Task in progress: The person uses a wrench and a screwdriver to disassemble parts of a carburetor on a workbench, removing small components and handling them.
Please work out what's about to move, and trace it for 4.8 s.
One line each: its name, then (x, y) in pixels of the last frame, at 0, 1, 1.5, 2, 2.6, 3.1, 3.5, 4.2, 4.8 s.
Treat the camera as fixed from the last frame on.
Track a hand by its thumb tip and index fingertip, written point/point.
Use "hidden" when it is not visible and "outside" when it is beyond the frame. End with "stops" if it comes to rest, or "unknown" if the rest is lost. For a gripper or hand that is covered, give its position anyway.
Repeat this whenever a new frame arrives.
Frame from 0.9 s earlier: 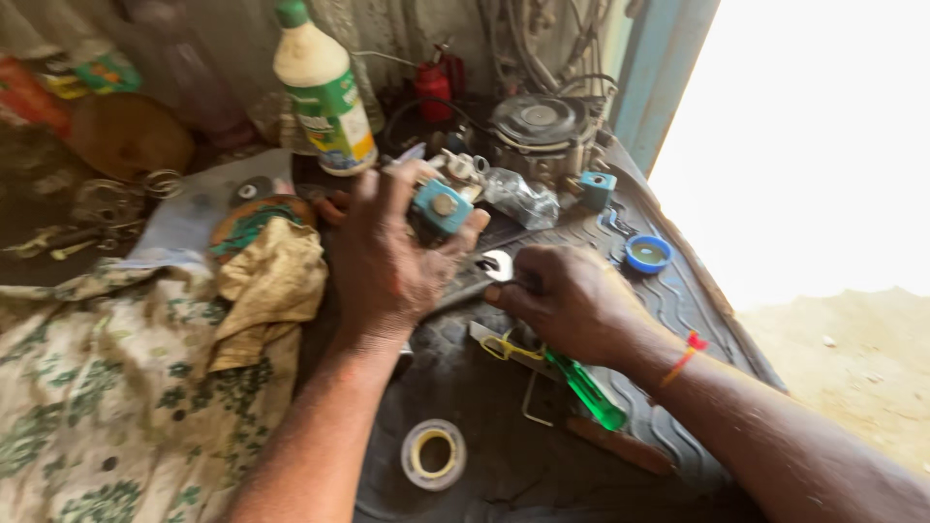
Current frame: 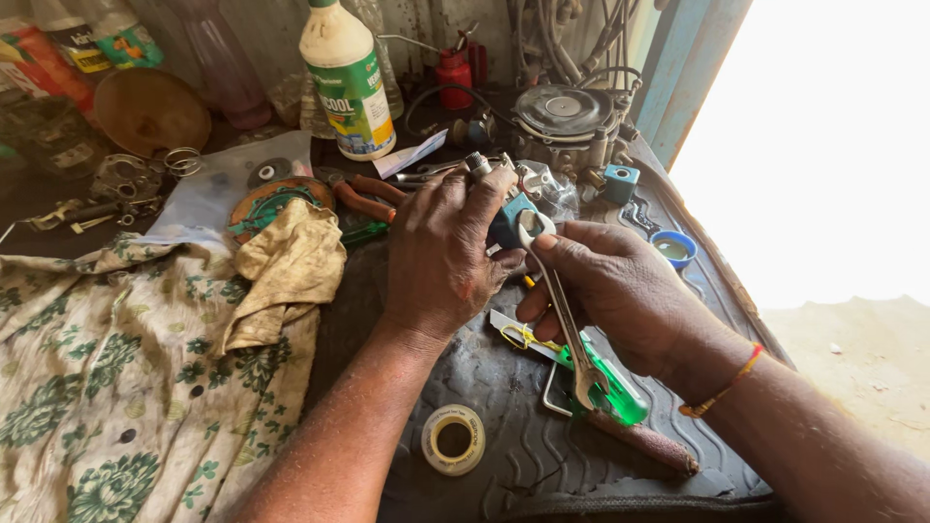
metal carburetor part with blue solenoid: (500, 208) (495, 212) (496, 216) (496, 221) (489, 206) (491, 216) (489, 213) (481, 199) (483, 207)
steel open-ended wrench: (564, 311) (544, 320) (552, 314) (564, 310) (529, 317) (579, 270) (577, 268) (597, 242) (580, 228)
left hand: (524, 253)/(509, 166) (509, 231)/(507, 175) (509, 241)/(514, 180) (523, 249)/(513, 194) (512, 223)/(502, 166) (539, 236)/(503, 177) (535, 235)/(503, 171) (528, 233)/(497, 161) (529, 236)/(500, 173)
right hand: (548, 234)/(526, 264) (525, 243)/(514, 292) (528, 240)/(521, 288) (529, 246)/(536, 306) (515, 244)/(492, 280) (528, 229)/(547, 249) (523, 216)/(527, 271) (543, 209)/(545, 251) (517, 217)/(552, 229)

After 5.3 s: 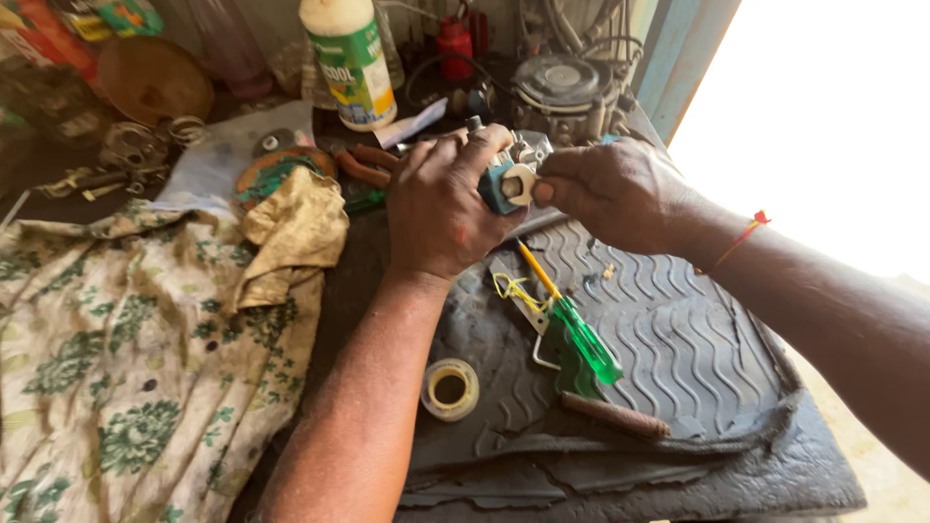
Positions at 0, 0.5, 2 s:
steel open-ended wrench: (581, 193) (591, 214) (593, 278)
left hand: (526, 194)/(502, 134) (535, 199)/(513, 141) (508, 221)/(482, 116)
right hand: (538, 195)/(549, 193) (542, 204)/(554, 217) (508, 213)/(554, 207)

